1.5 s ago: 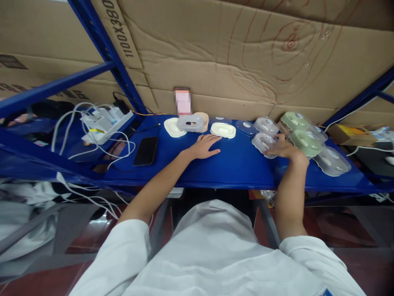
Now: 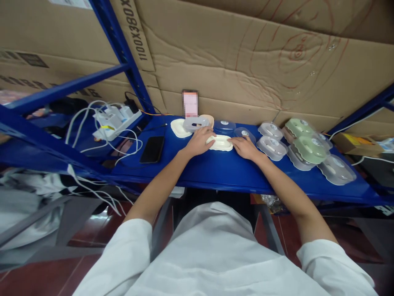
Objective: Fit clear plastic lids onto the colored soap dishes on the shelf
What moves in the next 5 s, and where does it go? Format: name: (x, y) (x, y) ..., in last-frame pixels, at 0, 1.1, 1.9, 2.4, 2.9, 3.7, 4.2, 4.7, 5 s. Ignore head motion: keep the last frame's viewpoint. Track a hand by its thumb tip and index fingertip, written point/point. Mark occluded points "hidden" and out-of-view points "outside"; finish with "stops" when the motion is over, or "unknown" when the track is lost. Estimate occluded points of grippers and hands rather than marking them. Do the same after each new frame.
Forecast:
gray soap dish insert: (196, 124) (217, 135) (221, 140) (220, 139) stops
left hand: (214, 141)/(216, 138) (221, 144)/(223, 141) (218, 147)/(219, 144) (216, 148)/(219, 142) (216, 146)/(218, 140) (214, 147)/(216, 143) stops
right hand: (233, 143)/(227, 140) (227, 145)/(227, 131) (224, 151)/(221, 143) stops

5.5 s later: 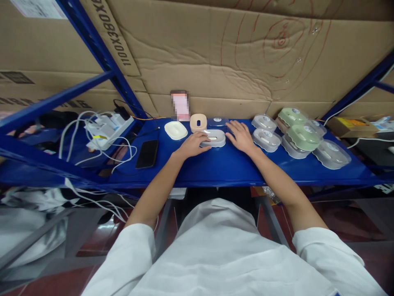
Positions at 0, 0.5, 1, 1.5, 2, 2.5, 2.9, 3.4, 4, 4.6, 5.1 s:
cream soap dish base: (214, 146) (214, 147) hidden hidden hidden hidden hidden hidden (244, 132) hidden hidden
cream soap dish base: (176, 130) (176, 130) (176, 130) (176, 130) (176, 130) (198, 140) (213, 142) (216, 143) (217, 141) (215, 146) (211, 142)
gray soap dish insert: (213, 137) (213, 139) (214, 142) (214, 143) (221, 139) (244, 126) stops
peach soap dish insert: (198, 123) (198, 123) (198, 123) (198, 123) (198, 123) (198, 123) (200, 122) (188, 133) (193, 130) (215, 138) (210, 134)
clear plastic lid: (236, 130) (233, 129) (214, 139) (214, 140) (221, 136) (244, 123) stops
left hand: (210, 147)/(211, 142) (211, 147)/(210, 140) (211, 151)/(209, 128) (213, 152)/(212, 132) (205, 137)/(202, 128) (210, 142)/(208, 143) (199, 138)/(205, 128) (205, 140)/(210, 133) (199, 134)/(199, 132) (212, 148)/(214, 138) (207, 143)/(210, 138)
right hand: (226, 136)/(225, 127) (230, 136)/(232, 126) (217, 150)/(213, 137) (217, 153)/(211, 139) (223, 148)/(220, 134) (227, 139)/(220, 130) (217, 153)/(213, 149) (218, 155)/(214, 132) (221, 151)/(222, 127) (221, 149)/(217, 137) (218, 138)/(214, 129)

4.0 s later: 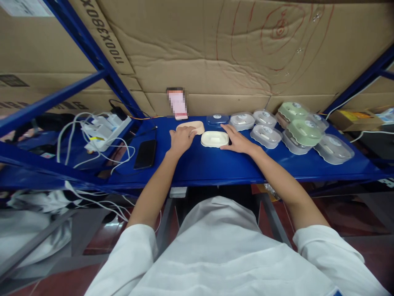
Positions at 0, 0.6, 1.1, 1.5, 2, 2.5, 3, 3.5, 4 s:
cream soap dish base: (215, 139) (213, 144) (209, 140) (203, 137) (193, 134) (203, 137) (196, 135) (198, 134) (206, 139)
peach soap dish insert: (190, 128) (213, 136) (208, 132) (201, 131) (190, 128) (201, 131) (194, 129) (195, 128) (205, 132)
clear plastic lid: (217, 119) (217, 119) (217, 119) (216, 121) (216, 125) (218, 122) (218, 124) (216, 122) (205, 125)
left hand: (196, 132)/(197, 131) (210, 147)/(213, 136) (206, 142)/(208, 136) (198, 140)/(200, 134) (190, 136)/(190, 132) (198, 139)/(198, 134) (192, 137)/(192, 132) (194, 137)/(194, 132) (202, 140)/(198, 122)
right hand: (220, 149)/(219, 124) (219, 147)/(215, 135) (216, 136)/(212, 127) (215, 132)/(214, 124) (219, 131)/(217, 124) (216, 133)/(218, 126) (219, 133)/(219, 125) (217, 129)/(219, 121) (215, 132)/(208, 122)

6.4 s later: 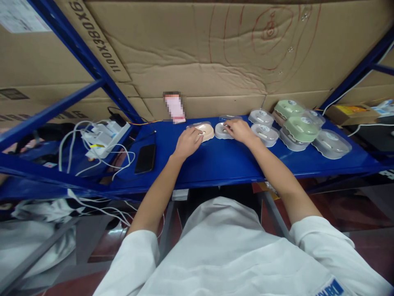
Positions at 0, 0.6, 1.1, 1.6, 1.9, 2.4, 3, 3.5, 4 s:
cream soap dish base: (205, 138) (204, 139) (209, 145) (209, 145) (208, 144) (205, 143) (205, 143) (204, 143) (195, 144)
peach soap dish insert: (203, 132) (200, 132) (205, 130) (198, 129) (194, 131) stops
clear plastic lid: (201, 127) (197, 126) (196, 121) stops
gray lidded soap dish: (265, 135) (265, 135) (262, 133) (256, 132) (251, 128) (252, 129) (252, 129) (251, 127) (218, 125)
left hand: (203, 137)/(204, 134) (202, 139)/(203, 135) (201, 133)/(203, 131) (205, 139)/(207, 139) (207, 146)/(207, 146) (203, 145)/(206, 144) (202, 146)/(205, 146) (203, 143)/(207, 141) (211, 142)/(209, 128)
right hand: (225, 127)/(223, 126) (222, 131)/(223, 131) (241, 118)/(252, 115) (250, 141)/(244, 121) (243, 133)/(240, 119) (220, 139)/(219, 136) (225, 139)/(223, 140) (245, 133)/(249, 117) (219, 133)/(219, 115)

